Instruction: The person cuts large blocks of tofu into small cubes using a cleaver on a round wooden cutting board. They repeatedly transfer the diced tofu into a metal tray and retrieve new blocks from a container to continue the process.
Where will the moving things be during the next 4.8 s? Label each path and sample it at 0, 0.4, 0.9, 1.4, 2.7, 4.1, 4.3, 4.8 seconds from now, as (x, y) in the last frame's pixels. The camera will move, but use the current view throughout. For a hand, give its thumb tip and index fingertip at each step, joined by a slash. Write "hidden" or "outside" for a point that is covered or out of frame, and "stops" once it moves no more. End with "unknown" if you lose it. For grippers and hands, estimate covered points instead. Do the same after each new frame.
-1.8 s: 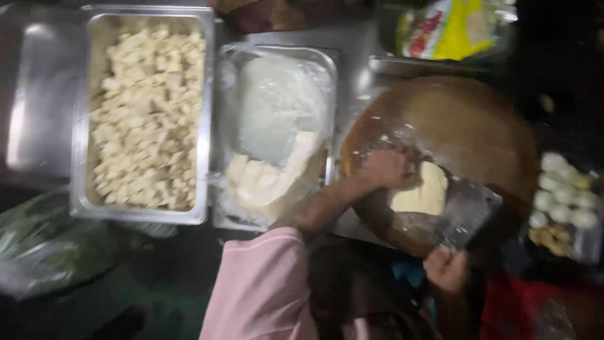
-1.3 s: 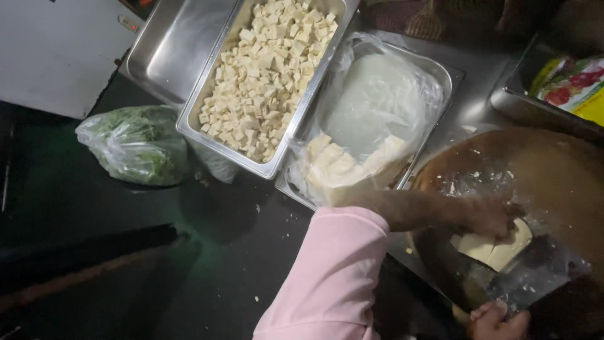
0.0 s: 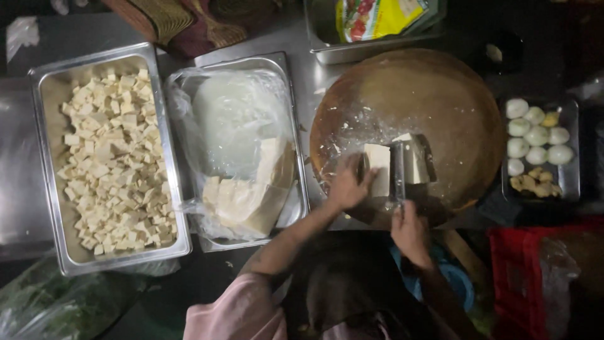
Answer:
steel cleaver: (399, 176) (403, 174) (388, 173) (390, 172) (421, 167) (396, 171) (388, 177) (389, 169)
rectangular tofu block: (377, 170) (379, 163) (378, 160) (375, 167) (393, 157) (363, 162) (368, 157) (366, 158)
left hand: (380, 164)/(364, 150) (371, 161)/(361, 139) (374, 154)/(372, 137) (381, 155)/(394, 145) (377, 157)/(372, 167) (359, 179)/(357, 157) (357, 173)/(355, 157) (357, 172)/(353, 157)
right hand: (398, 208)/(399, 203) (410, 210)/(410, 209) (392, 214)/(401, 201) (389, 208)/(397, 200) (430, 201)/(431, 200) (409, 208)/(414, 203) (395, 213)/(404, 204) (400, 206)/(406, 201)

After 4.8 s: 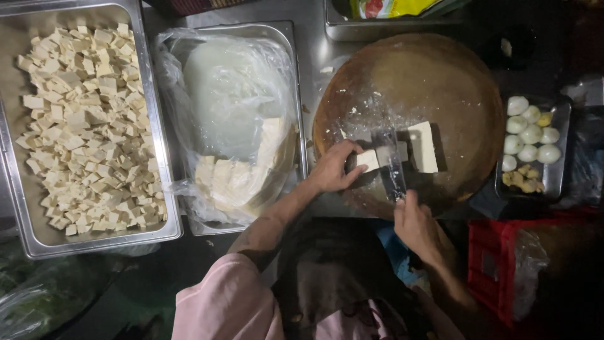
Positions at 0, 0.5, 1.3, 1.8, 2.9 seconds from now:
steel cleaver: (391, 166) (384, 169) (402, 162) (410, 147) (177, 129)
handful of tofu cubes: hidden hidden (360, 163) (335, 144) (111, 122)
left hand: (365, 169)/(362, 153) (364, 169)/(361, 156) (364, 175)/(364, 148) (351, 151)/(338, 135) (177, 138)/(149, 110)
right hand: (399, 204)/(405, 199) (393, 205)/(398, 197) (414, 204)/(415, 185) (430, 198)/(428, 173) (212, 149)/(203, 144)

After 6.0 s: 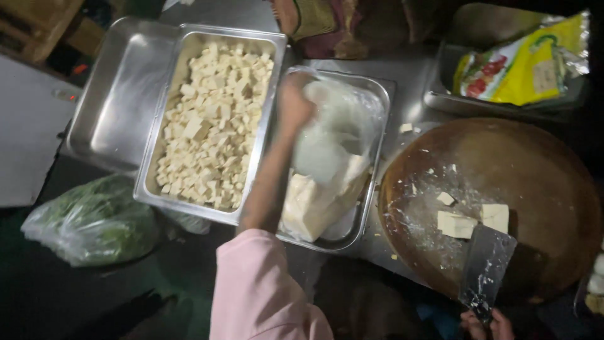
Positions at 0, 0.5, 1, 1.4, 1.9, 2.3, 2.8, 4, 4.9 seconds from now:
steel cleaver: (487, 269) (493, 269) (499, 269) (505, 263) (499, 274) (481, 247) (472, 246) (468, 241) (478, 248)
rectangular tofu block: (457, 225) (457, 225) (457, 225) (457, 225) (457, 225) (460, 226) (461, 225) (454, 222) (469, 224)
left hand: (318, 87)/(301, 73) (411, 133)/(410, 131) (296, 96)/(273, 82) (443, 204)/(444, 201) (297, 135)/(266, 116) (453, 237)/(461, 211) (446, 242)/(461, 206) (447, 230)/(453, 216) (452, 237)/(449, 210)

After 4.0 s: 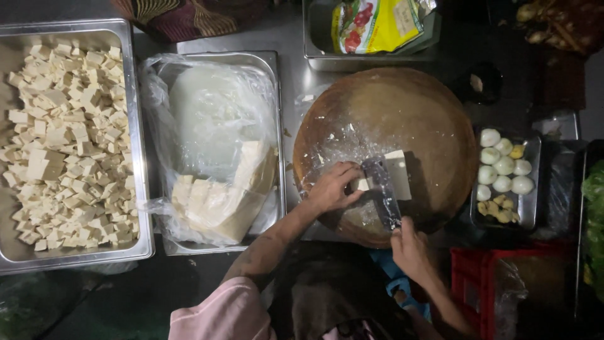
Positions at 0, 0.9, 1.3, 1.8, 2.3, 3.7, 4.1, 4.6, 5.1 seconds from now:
steel cleaver: (383, 194) (390, 199) (414, 216) (399, 226) (377, 208) (312, 191) (308, 198) (414, 175) (445, 178)
rectangular tofu block: (364, 182) (376, 179) (363, 178) (360, 185) (357, 191) (301, 177) (256, 174) hidden hidden
tofu block with rounded edge: (397, 175) (397, 175) (397, 175) (416, 175) (448, 187) (448, 187) (448, 187) (448, 187) (428, 182)
left hand: (361, 191)/(363, 176) (359, 201)/(352, 175) (383, 188)/(389, 163) (391, 172)/(402, 144) (362, 205)/(389, 164) (304, 188)/(293, 162) (267, 176)/(259, 166) (184, 173)/(153, 167) (394, 180)/(390, 152)
right hand: (397, 235)/(401, 228) (412, 241)/(404, 215) (446, 264)/(436, 238) (420, 278)/(410, 273) (382, 250)/(387, 238) (318, 226)/(317, 233) (324, 228)/(325, 231) (413, 216)/(416, 209) (454, 210)/(453, 203)

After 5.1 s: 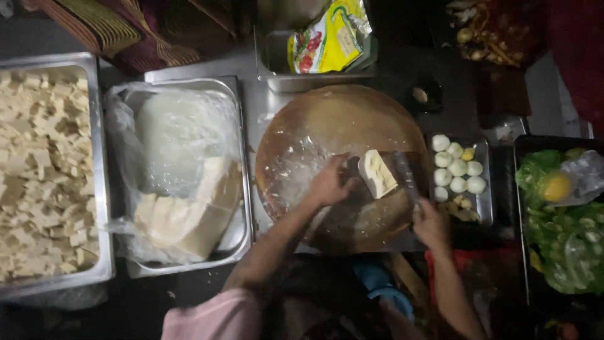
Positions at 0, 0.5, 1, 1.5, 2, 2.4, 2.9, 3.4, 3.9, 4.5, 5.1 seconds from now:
steel cleaver: (406, 178) (364, 198) (367, 199) (364, 201) (362, 203) (361, 203) (358, 205) (360, 201) (380, 218) (356, 204) (346, 199)
tofu block with rounded edge: (377, 174) (342, 199) (338, 197) (338, 198) (338, 197) (336, 199) (335, 199) (341, 197) (348, 205) (335, 184) (328, 191)
left hand: (353, 179)/(348, 154) (342, 197)/(335, 178) (343, 202)/(336, 181) (341, 204)/(336, 182) (340, 203)/(334, 182) (340, 201)/(333, 184) (339, 200)/(333, 183) (338, 201)/(333, 180) (349, 202)/(353, 200) (327, 187)/(313, 173) (322, 199)/(316, 181)
right hand: (417, 206)/(417, 201) (375, 233)/(375, 227) (384, 231)/(387, 231) (377, 236)/(381, 229) (373, 237)/(377, 233) (377, 235)/(381, 232) (371, 244)/(376, 232) (364, 235)/(369, 238) (379, 252)/(382, 251) (357, 240)/(360, 241) (349, 231)/(354, 231)

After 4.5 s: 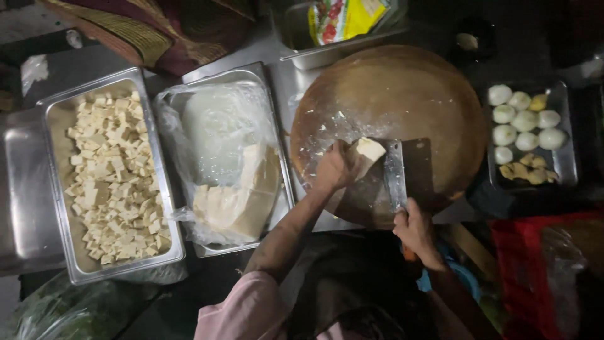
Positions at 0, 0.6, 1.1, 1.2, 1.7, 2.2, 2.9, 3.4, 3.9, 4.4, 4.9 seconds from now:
steel cleaver: (395, 177) (383, 172) (376, 170) (375, 169) (371, 170) (389, 174) (405, 167) (390, 168) (400, 166) (384, 170) (385, 168)
tofu block with rounded edge: (364, 158) (364, 166) (361, 169) (362, 168) (355, 170) (361, 169) (371, 167) (364, 170) (365, 168) (363, 169) (355, 173)
left hand: (360, 162)/(345, 149) (358, 175)/(350, 157) (360, 165)/(357, 141) (361, 166)/(356, 142) (358, 167)/(362, 134) (357, 167)/(369, 145) (368, 170)/(365, 160) (351, 172)/(356, 158) (371, 180)/(367, 155) (369, 177)/(366, 160) (357, 185)/(355, 162)
right hand: (399, 213)/(403, 214) (390, 204)/(395, 205) (385, 208)/(392, 198) (383, 210)/(390, 200) (370, 214)/(381, 197) (384, 210)/(395, 203) (406, 206)/(414, 197) (400, 204)/(403, 196) (413, 205)/(416, 196) (394, 206)/(400, 193) (397, 203)/(403, 191)

